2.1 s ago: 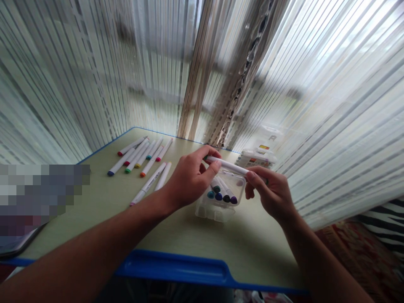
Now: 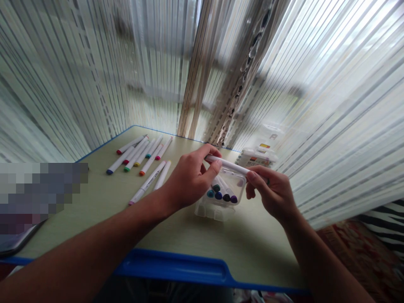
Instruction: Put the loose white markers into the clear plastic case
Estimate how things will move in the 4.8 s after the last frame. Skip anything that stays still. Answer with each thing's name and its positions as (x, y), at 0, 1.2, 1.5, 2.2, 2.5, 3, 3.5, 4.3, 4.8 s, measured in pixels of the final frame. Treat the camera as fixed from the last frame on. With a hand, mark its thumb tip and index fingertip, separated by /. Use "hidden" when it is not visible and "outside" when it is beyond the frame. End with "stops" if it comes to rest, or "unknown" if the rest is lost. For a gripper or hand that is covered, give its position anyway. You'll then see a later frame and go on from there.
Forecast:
white marker with green cap: (234, 167) (235, 169) (235, 170) (235, 169) (235, 169) (234, 169) (234, 169) (240, 163) (241, 161)
right hand: (247, 173)/(240, 181) (247, 175)/(240, 180) (247, 175)/(240, 181) (246, 174)/(240, 181) (247, 175)/(240, 181) (245, 174)/(239, 178) (245, 174)/(240, 180) (254, 170)/(255, 164) (260, 165)/(253, 166)

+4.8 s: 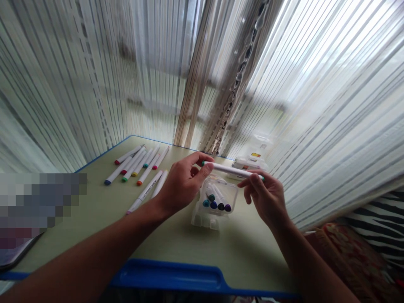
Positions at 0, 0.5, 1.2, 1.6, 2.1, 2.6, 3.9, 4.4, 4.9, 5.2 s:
white marker with green cap: (233, 171) (229, 169) (229, 170) (228, 170) (227, 172) (227, 173) (225, 174) (226, 172) stops
left hand: (215, 167)/(213, 166) (213, 163)/(210, 164) (213, 167)/(211, 164) (207, 162)/(210, 164) (218, 171)/(215, 170) (217, 171)/(214, 170) (220, 173)/(215, 171) (208, 165)/(213, 168) (216, 169)/(215, 170) (214, 166)/(215, 163)
right hand: (250, 175)/(244, 175) (246, 175)/(243, 170) (248, 174)/(242, 171) (248, 175)/(242, 172) (243, 178)/(240, 174) (241, 180)/(240, 174) (240, 182)/(239, 174) (250, 173)/(240, 173) (246, 176)/(241, 172) (251, 172)/(241, 171)

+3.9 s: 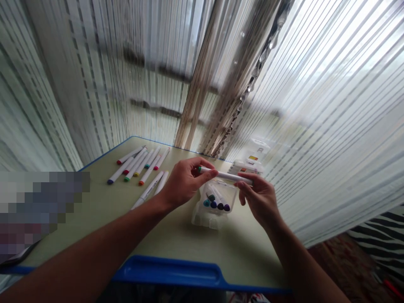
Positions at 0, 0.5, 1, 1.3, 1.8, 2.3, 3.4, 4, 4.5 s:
left hand: (220, 174)/(215, 173) (209, 166)/(213, 169) (217, 170)/(215, 172) (215, 168)/(215, 165) stops
right hand: (238, 183)/(238, 175) (249, 175)/(239, 175) (245, 178)/(240, 174) (249, 175)/(240, 173) (248, 175)/(239, 174) (239, 182)/(239, 174) (248, 176)/(239, 176) (241, 181)/(242, 175) (249, 177)/(242, 180)

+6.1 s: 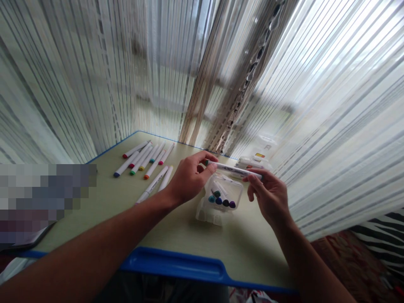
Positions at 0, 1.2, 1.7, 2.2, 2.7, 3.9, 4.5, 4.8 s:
left hand: (217, 165)/(217, 164) (218, 165)/(220, 167) (218, 166)/(220, 169) (218, 166)/(220, 170) (219, 169)/(219, 170) (221, 172)/(221, 173) stops
right hand: (248, 177)/(247, 171) (248, 176)/(244, 176) (245, 178)/(242, 178) (245, 178)/(242, 179) (244, 179)/(242, 180) stops

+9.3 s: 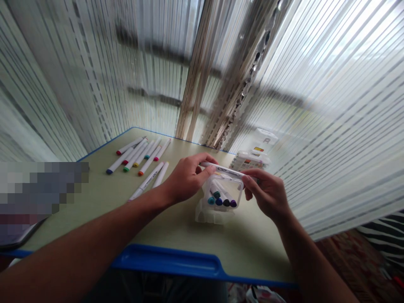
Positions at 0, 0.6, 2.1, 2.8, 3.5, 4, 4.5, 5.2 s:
clear plastic marker case: (221, 197) (221, 197) (221, 197) (221, 197) (228, 205) stops
left hand: (217, 168)/(217, 170) (217, 168)/(217, 169) (217, 169)/(218, 170) (217, 169)/(217, 170) (220, 175)/(222, 178) (218, 174)/(220, 176) (217, 173)/(218, 176) (213, 167)/(215, 170)

